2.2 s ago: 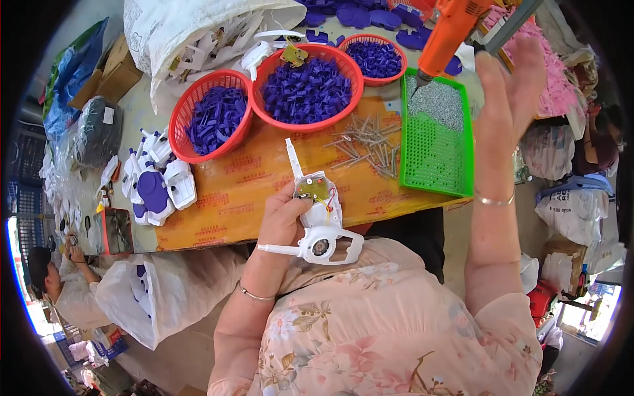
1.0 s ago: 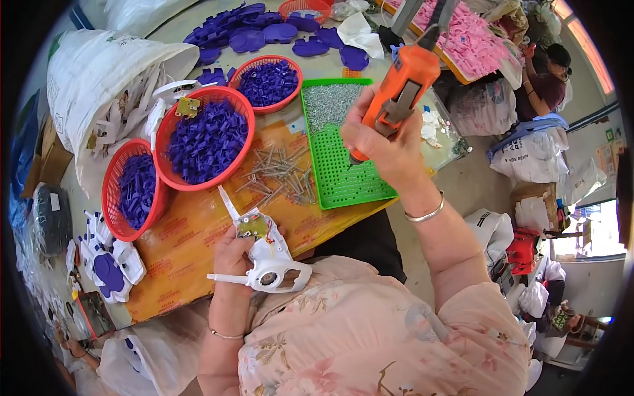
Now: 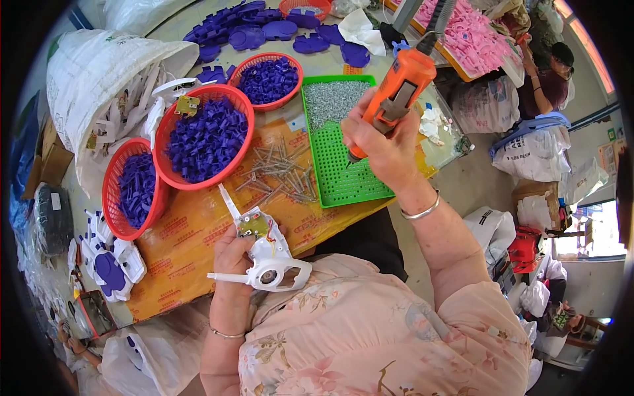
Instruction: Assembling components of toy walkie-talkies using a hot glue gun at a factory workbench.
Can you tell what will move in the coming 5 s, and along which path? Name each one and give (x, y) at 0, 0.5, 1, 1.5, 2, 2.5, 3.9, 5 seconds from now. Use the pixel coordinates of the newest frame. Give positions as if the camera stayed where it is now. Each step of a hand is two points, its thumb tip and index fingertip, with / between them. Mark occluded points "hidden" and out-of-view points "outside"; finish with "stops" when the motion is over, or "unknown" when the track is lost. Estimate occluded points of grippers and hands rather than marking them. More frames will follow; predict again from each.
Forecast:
orange electric screwdriver: (394, 99) (380, 143) (327, 154) (328, 158) (329, 152) (331, 38) stops
white walkie-talkie shell with circuit board: (260, 234) (263, 231) (265, 231) (265, 232) (264, 230) (256, 237) (256, 250) (255, 253)
white walkie-talkie cover with speaker: (274, 275) (280, 275) (282, 272) (281, 273) (279, 272) (279, 277) (276, 296) (273, 294)
left hand: (253, 243)/(262, 217) (257, 242)/(267, 216) (260, 240)/(269, 215) (259, 239)/(267, 214) (259, 241)/(267, 215) (248, 247)/(254, 216) (242, 241)/(236, 230) (226, 241)/(234, 229)
right hand: (345, 125)/(360, 118) (274, 220)/(299, 182) (240, 241)/(253, 194) (244, 233)/(251, 199) (251, 241)/(245, 188) (269, 226)/(262, 199) (259, 245)/(256, 236) (256, 242)/(248, 237)

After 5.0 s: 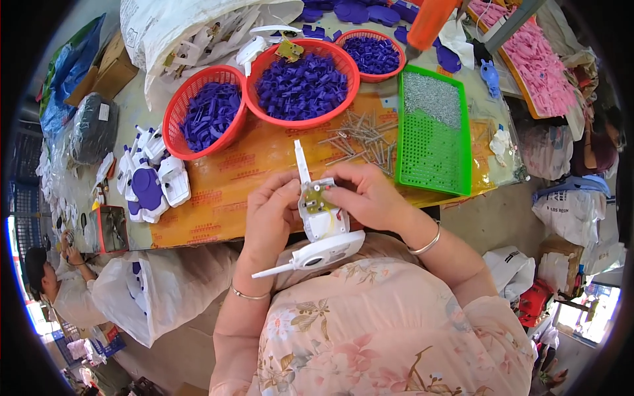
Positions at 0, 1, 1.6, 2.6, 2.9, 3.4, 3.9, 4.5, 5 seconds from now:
white walkie-talkie shell with circuit board: (320, 206) (314, 188) (300, 197) (296, 194) (308, 195) (325, 205) (325, 205) (328, 213) (331, 214)
white walkie-talkie cover with speaker: (323, 252) (327, 236) (322, 243) (322, 236) (327, 238) (341, 244) (342, 244) (340, 255) (346, 254)
thin metal spring: hidden hidden hidden hidden (330, 164) (324, 164) (322, 166) (323, 174) (325, 181)
left hand: (295, 186)/(305, 177) (304, 207)/(310, 178) (306, 194)/(309, 177) (298, 195)/(299, 171) (300, 196)/(306, 168) (315, 196)/(330, 171) (313, 196)/(328, 172) (313, 179)/(327, 176) (317, 184)/(333, 177)
right hand: (326, 196)/(319, 189) (353, 199)/(347, 187) (338, 206)/(323, 189) (364, 166)/(362, 161) (343, 168)/(344, 163) (325, 165)/(323, 161) (325, 166)/(331, 167) (319, 169)/(329, 166) (324, 166)/(329, 164)

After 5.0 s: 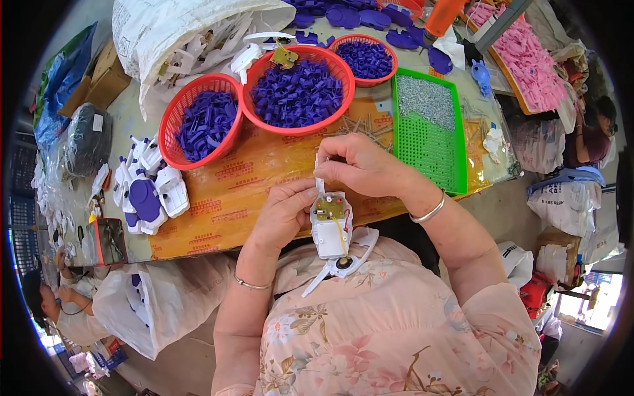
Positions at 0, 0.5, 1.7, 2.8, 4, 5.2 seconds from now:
left hand: (315, 190)/(331, 183) (317, 190)/(331, 181) (313, 188)/(324, 187) (313, 187)/(324, 185) (311, 194)/(321, 195) (310, 191)/(318, 196)
right hand: (322, 173)/(327, 171) (321, 179)/(328, 175) (316, 180)/(318, 179) (314, 180)/(319, 182) (513, 74)/(513, 50) (314, 174)/(314, 170)

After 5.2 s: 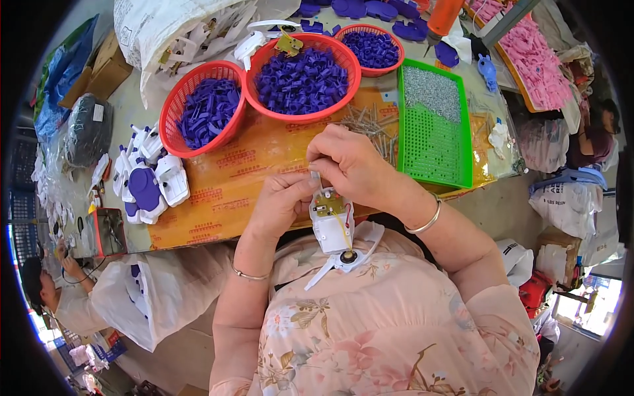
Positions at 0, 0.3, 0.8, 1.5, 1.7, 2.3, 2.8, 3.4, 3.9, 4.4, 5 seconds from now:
orange electric screwdriver: (444, 15) (444, 15) (444, 15) (444, 15) (444, 15) (444, 15) (444, 15) (444, 15) (444, 15) (478, 64) (484, 97)
right hand: (318, 163)/(318, 159) (317, 164)/(316, 160) (317, 166)/(317, 161) (315, 161)/(315, 158) (315, 162)/(314, 157) (312, 165)/(311, 159) (497, 159)/(529, 135) (469, 55)/(470, 41) (483, 73)/(500, 54) (448, 109)/(442, 71) (448, 126)/(449, 111)

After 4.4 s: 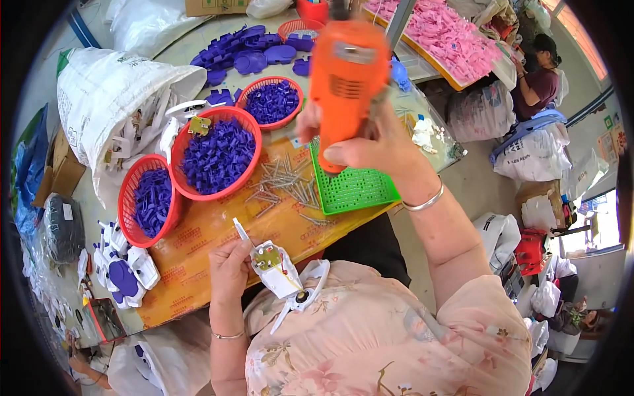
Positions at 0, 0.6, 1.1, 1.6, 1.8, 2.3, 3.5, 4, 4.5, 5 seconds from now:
orange electric screwdriver: (347, 89) (370, 115) (378, 130) (377, 131) (372, 129) (383, 145) (310, 184) (296, 209) (352, 67) (328, 34)
left hand: (245, 242)/(256, 244) (245, 242)/(256, 244) (247, 241)/(258, 244) (247, 241)/(258, 244) (247, 240)/(258, 242) (253, 238)/(262, 246) (259, 236)/(270, 243) (257, 233)/(270, 241) (266, 254)/(273, 240) (274, 272)/(272, 237)
right hand: (324, 151)/(310, 115) (336, 163)/(338, 146) (328, 171)/(342, 152) (328, 170)/(341, 149) (323, 168)/(339, 148) (304, 233)/(311, 175) (240, 264)/(236, 199) (234, 271)/(238, 239) (300, 193)/(307, 122) (329, 278)/(320, 278)

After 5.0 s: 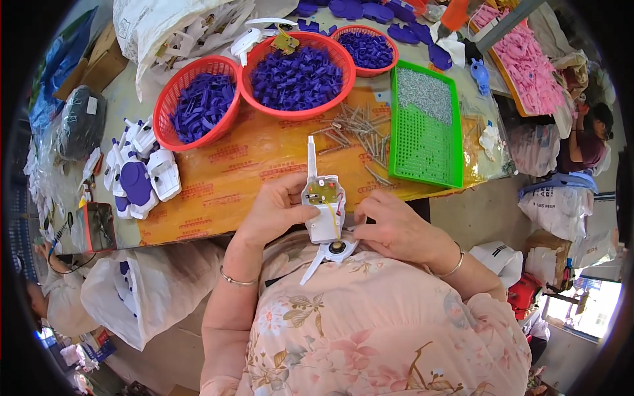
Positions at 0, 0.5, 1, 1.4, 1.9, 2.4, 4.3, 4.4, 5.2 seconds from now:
white walkie-talkie shell with circuit board: (323, 204) (307, 183) (307, 189) (302, 185) (299, 185) (291, 184) (297, 171) (297, 171) (309, 169)
white walkie-talkie cover with speaker: (339, 247) (333, 233) (335, 172) (338, 169) (340, 162) (313, 181) (306, 202) (306, 203) (312, 209)
left hand: (318, 217)/(326, 180) (303, 192)/(303, 163) (301, 180)/(306, 159) (308, 183)/(302, 159) (313, 187)/(304, 164) (310, 181)/(299, 161) (291, 178)/(295, 157) (291, 178)/(295, 157) (304, 177)/(311, 153)
right hand: (369, 241)/(362, 237) (362, 223)/(345, 215) (347, 180)/(336, 151) (336, 203)/(345, 146) (347, 187)/(343, 147) (321, 211)/(325, 161) (286, 88)/(286, 79) (286, 84)/(286, 75) (325, 123)/(321, 121)

